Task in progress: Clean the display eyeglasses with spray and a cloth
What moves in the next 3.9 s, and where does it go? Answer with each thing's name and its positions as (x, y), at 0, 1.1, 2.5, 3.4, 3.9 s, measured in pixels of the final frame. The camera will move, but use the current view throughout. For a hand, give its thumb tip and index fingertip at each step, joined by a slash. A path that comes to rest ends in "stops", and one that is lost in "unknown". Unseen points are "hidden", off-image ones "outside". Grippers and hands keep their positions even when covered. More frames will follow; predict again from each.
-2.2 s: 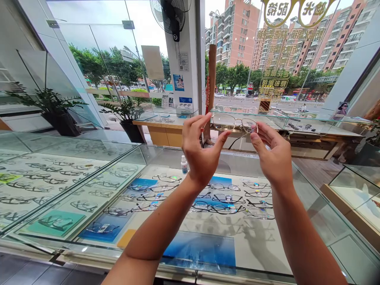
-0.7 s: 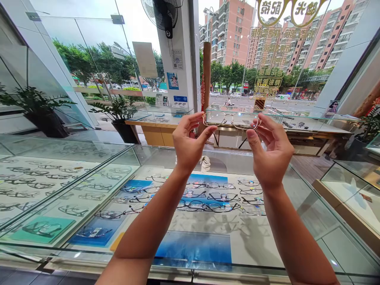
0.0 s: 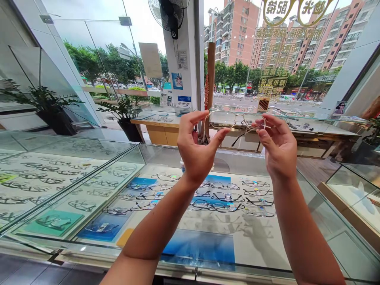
thin metal-rimmed eyeglasses: (236, 121) (236, 121) (237, 125) (241, 140) (241, 142)
left hand: (230, 131)/(210, 113) (229, 131)/(208, 112) (230, 136)/(205, 112) (242, 148)/(236, 124) (240, 147)/(234, 122)
right hand: (257, 133)/(263, 116) (253, 134)/(261, 117) (269, 127)/(264, 122) (247, 141)/(247, 140) (246, 145)/(245, 146)

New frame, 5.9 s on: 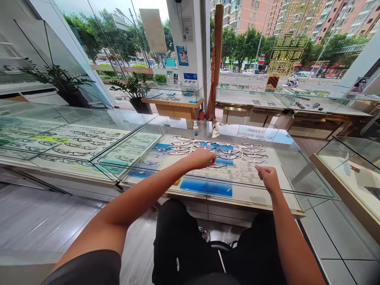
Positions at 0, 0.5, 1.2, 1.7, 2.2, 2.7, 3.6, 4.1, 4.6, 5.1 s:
black-framed eyeglasses: (227, 156) (227, 156) (229, 153) (225, 122) (222, 127) (225, 130) (223, 126) (224, 126) (232, 130) (230, 129)
left hand: (211, 164)/(212, 164) (215, 164)/(217, 159) (229, 156)/(227, 155) (224, 123)/(222, 126) (221, 128)/(220, 131) (225, 131)/(224, 134) (221, 130)/(221, 132) (222, 130)/(220, 133) (228, 136)/(227, 138) (226, 133)/(225, 136)
right hand: (255, 166)/(266, 177) (256, 165)/(267, 176) (264, 165)/(272, 179) (238, 131)/(249, 140) (230, 133)/(234, 138) (225, 135)/(230, 138) (241, 125)/(242, 128) (238, 127)/(243, 132) (230, 132)/(232, 133) (233, 133)/(232, 131)

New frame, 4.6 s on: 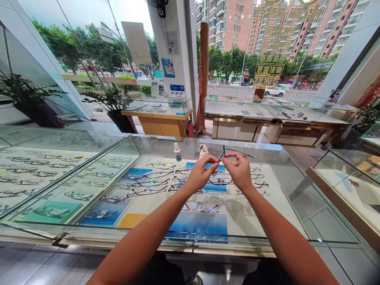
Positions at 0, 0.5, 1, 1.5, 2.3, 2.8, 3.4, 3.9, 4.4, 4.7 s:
black-framed eyeglasses: (224, 156) (222, 154) (212, 153) (211, 151) (223, 156) (231, 149) (232, 147) (224, 158) (219, 163) (219, 160)
small white spray bottle: (177, 152) (177, 152) (177, 152) (177, 152) (177, 152) (177, 152) (184, 141) (196, 158) (200, 161) (202, 159)
left hand: (220, 164)/(219, 165) (217, 161)/(216, 163) (209, 153)/(207, 155) (208, 153)/(206, 155) (219, 162)/(220, 164) (179, 145)/(170, 138) (190, 144)/(190, 137) (191, 143)/(200, 164) (201, 151)/(202, 170) (198, 146)/(205, 167)
right hand: (222, 159)/(225, 159) (226, 159)/(225, 155) (231, 159)/(237, 152) (230, 157)/(233, 153) (219, 163)/(216, 161) (228, 157)/(223, 157) (229, 155)/(224, 155) (222, 160)/(219, 165) (217, 164)/(214, 172) (220, 160)/(218, 169)

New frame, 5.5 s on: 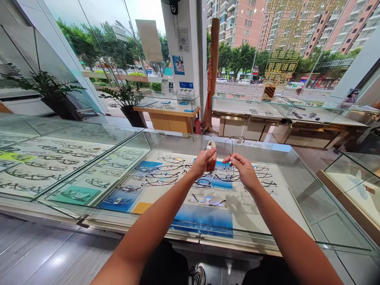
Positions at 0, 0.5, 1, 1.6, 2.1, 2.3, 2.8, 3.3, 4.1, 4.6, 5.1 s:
black-framed eyeglasses: (229, 156) (229, 156) (229, 156) (223, 159) (231, 155) (232, 155) (230, 156) (224, 158) (236, 153) (241, 151) (242, 149)
small white spray bottle: (210, 154) (210, 155) (209, 156) (209, 155) (217, 166) (217, 165) (216, 165) (210, 156) (191, 148) stops
left hand: (216, 148)/(209, 164) (209, 144)/(211, 164) (205, 141)/(209, 166) (215, 148)/(209, 164) (229, 165)/(213, 171) (229, 164)/(215, 172) (227, 163)/(213, 171) (217, 150)/(209, 166) (193, 153)/(191, 149) (204, 137)/(200, 124) (216, 141)/(213, 140)
right hand: (230, 157)/(227, 164) (230, 157)/(227, 164) (229, 157)/(227, 165) (222, 163)/(220, 172) (231, 156)/(227, 162) (231, 156)/(228, 162) (230, 156)/(227, 163) (223, 163)/(221, 170) (234, 153)/(232, 159) (239, 150)/(236, 155) (240, 148)/(237, 154)

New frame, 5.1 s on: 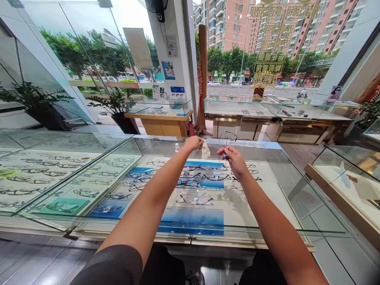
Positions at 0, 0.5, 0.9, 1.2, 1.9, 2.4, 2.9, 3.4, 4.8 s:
black-framed eyeglasses: (226, 148) (230, 145) (235, 124) (221, 130) (220, 130) (218, 135) (220, 133) (216, 132) (225, 117)
beige cleaning cloth: (205, 149) (207, 134) (211, 131) (202, 123) (210, 118) (207, 121) (208, 119) (203, 117) (215, 130)
left hand: (206, 143)/(203, 142) (206, 117)/(206, 130) (208, 127)/(214, 124) (197, 125)/(206, 118) (216, 118)/(219, 120) (216, 120)/(216, 126) (214, 124)/(214, 122) (202, 109)/(208, 121) (221, 125)/(226, 131)
right hand: (224, 148)/(222, 153) (230, 143)/(227, 148) (235, 121)/(233, 128) (219, 129)/(218, 136) (217, 128)/(217, 136) (213, 133)/(214, 143) (219, 127)/(216, 136) (214, 129)/(213, 138) (222, 118)/(221, 123)

